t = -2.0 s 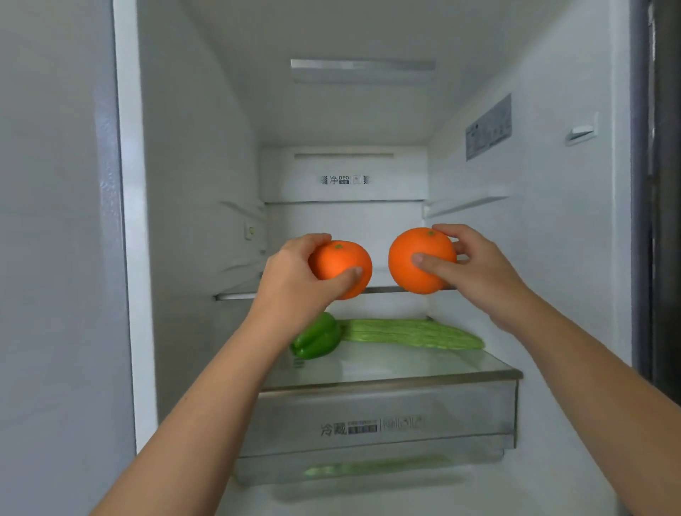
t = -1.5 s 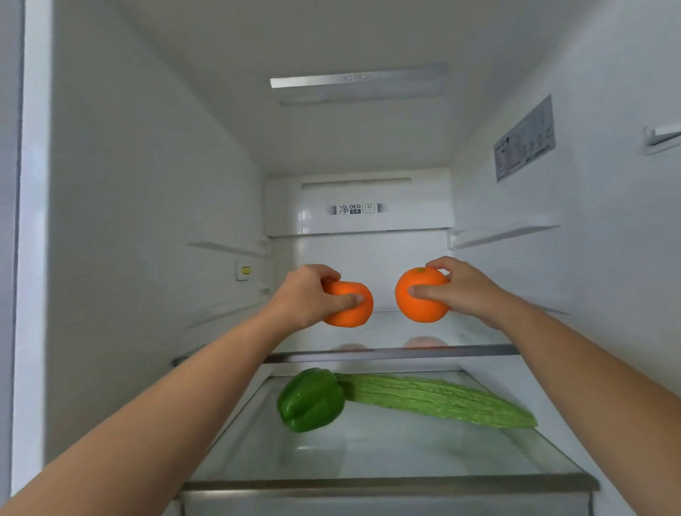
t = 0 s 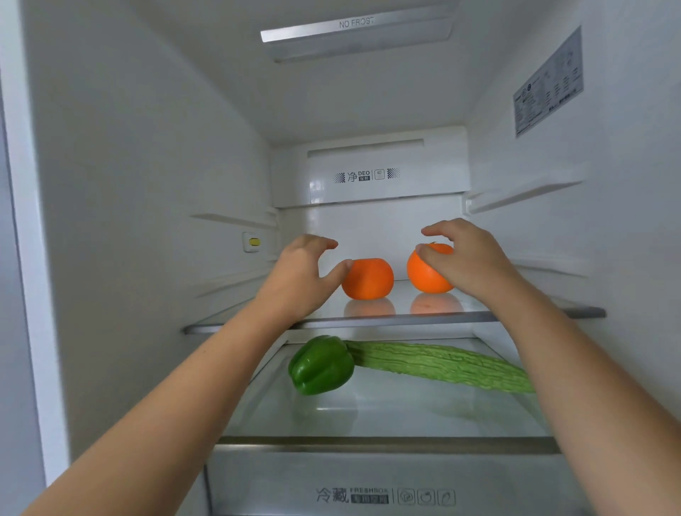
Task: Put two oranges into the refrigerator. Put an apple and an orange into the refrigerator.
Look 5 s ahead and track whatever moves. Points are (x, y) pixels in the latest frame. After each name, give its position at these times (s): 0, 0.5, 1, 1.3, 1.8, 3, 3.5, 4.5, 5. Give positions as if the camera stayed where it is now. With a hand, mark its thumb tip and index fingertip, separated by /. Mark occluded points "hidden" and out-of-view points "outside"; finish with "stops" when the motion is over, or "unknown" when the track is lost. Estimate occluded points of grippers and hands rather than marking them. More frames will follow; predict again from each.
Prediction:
left hand: (349, 258)/(336, 236) (238, 393)/(224, 360) unknown
right hand: (418, 239)/(418, 222) (278, 342)/(280, 321) unknown

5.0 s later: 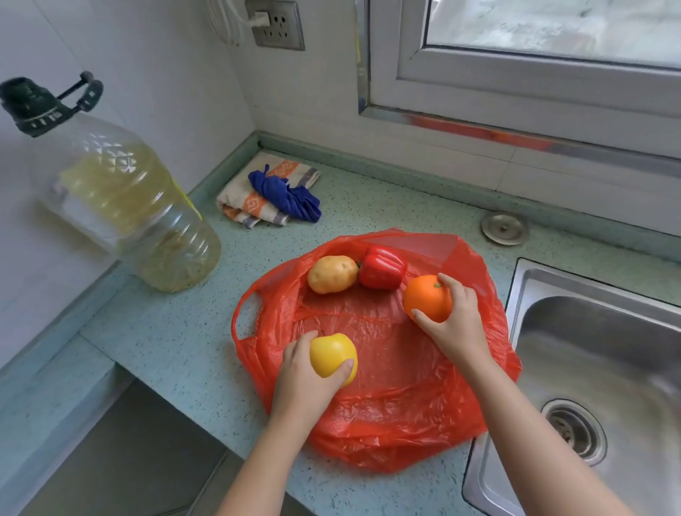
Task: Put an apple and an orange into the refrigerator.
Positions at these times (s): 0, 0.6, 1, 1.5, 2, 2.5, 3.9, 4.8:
large orange: (428, 299) (506, 352) outside hidden hidden hidden hidden hidden
yellow apple: (333, 359) (386, 349) (390, 508) hidden hidden hidden hidden hidden
left hand: (350, 357)/(318, 325) (413, 387)/(392, 300) outside/(423, 428) unknown
right hand: (413, 310)/(436, 270) (472, 364)/(543, 315) outside unknown

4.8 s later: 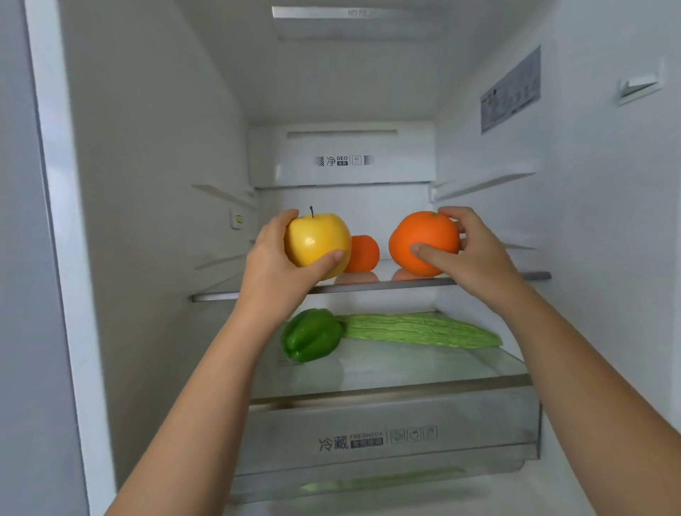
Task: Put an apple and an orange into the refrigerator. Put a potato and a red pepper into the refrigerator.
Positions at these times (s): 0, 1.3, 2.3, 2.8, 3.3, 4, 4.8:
large orange: (427, 244) (407, 246) hidden hidden hidden hidden hidden
yellow apple: (317, 246) (312, 251) (305, 272) hidden hidden hidden hidden
left hand: (338, 248)/(298, 204) (318, 262)/(288, 213) outside unknown
right hand: (413, 243)/(436, 202) (399, 240)/(411, 208) (176, 493)/(175, 462) unknown

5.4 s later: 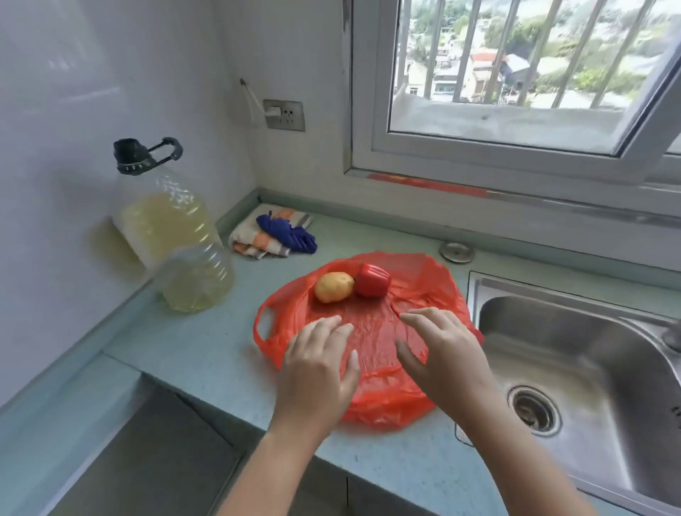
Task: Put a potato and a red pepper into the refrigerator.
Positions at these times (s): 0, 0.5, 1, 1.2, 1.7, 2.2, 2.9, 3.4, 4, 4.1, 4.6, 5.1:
potato: (334, 286) (334, 286) (338, 285) (339, 285) (337, 281) (256, 320) outside hidden hidden hidden hidden hidden
red bell pepper: (372, 281) (372, 281) (367, 277) (367, 278) (373, 270) (307, 288) outside hidden hidden hidden hidden hidden
left hand: (353, 350)/(349, 330) (340, 289)/(333, 281) (345, 283)/(337, 263) (345, 286)/(335, 261) (345, 285)/(330, 258) (274, 324)/(240, 302) outside unknown
right hand: (399, 340)/(402, 321) (371, 289)/(376, 268) (358, 282)/(363, 255) (357, 283)/(365, 255) (363, 279)/(375, 249) (295, 305)/(303, 263) outside unknown

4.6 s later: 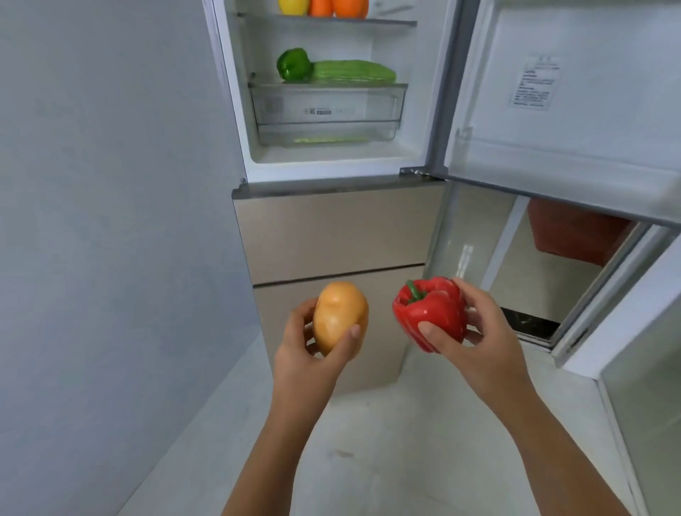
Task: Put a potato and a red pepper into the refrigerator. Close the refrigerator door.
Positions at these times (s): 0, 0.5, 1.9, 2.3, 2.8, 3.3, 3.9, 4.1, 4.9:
potato: (340, 317) (315, 191) (326, 66) stops
red bell pepper: (431, 313) (369, 186) (355, 64) stops
refrigerator door: (569, 101) (569, 101) (569, 101) (569, 101) (569, 101) (569, 101) (569, 101) (569, 101) (546, 81)
left hand: (362, 328)/(326, 296) (325, 192)/(304, 175) (332, 74)/(323, 48) (333, 77)/(327, 52) (334, 73)/(324, 43) (344, 92)/(336, 84) (375, 158)/(369, 148) (404, 186)/(397, 175) outside
right hand: (423, 332)/(449, 275) (360, 190)/(382, 157) (349, 60)/(363, 41) (352, 60)/(367, 40) (352, 65)/(369, 40) (365, 90)/(366, 85) (403, 150)/(403, 144) (429, 175)/(429, 166) outside

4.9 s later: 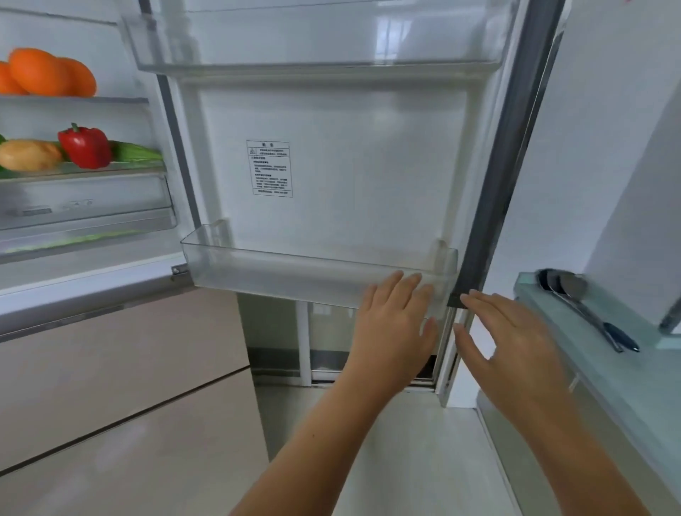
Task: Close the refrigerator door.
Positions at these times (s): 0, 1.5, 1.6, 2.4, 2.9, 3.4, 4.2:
refrigerator door: (340, 149) (275, 197) (252, 200) outside outside outside outside
left hand: (432, 316)/(426, 290) (305, 469)/(290, 390) (246, 502)/(236, 415) unknown
right hand: (459, 324)/(465, 298) outside/(339, 471) outside/(293, 510) unknown

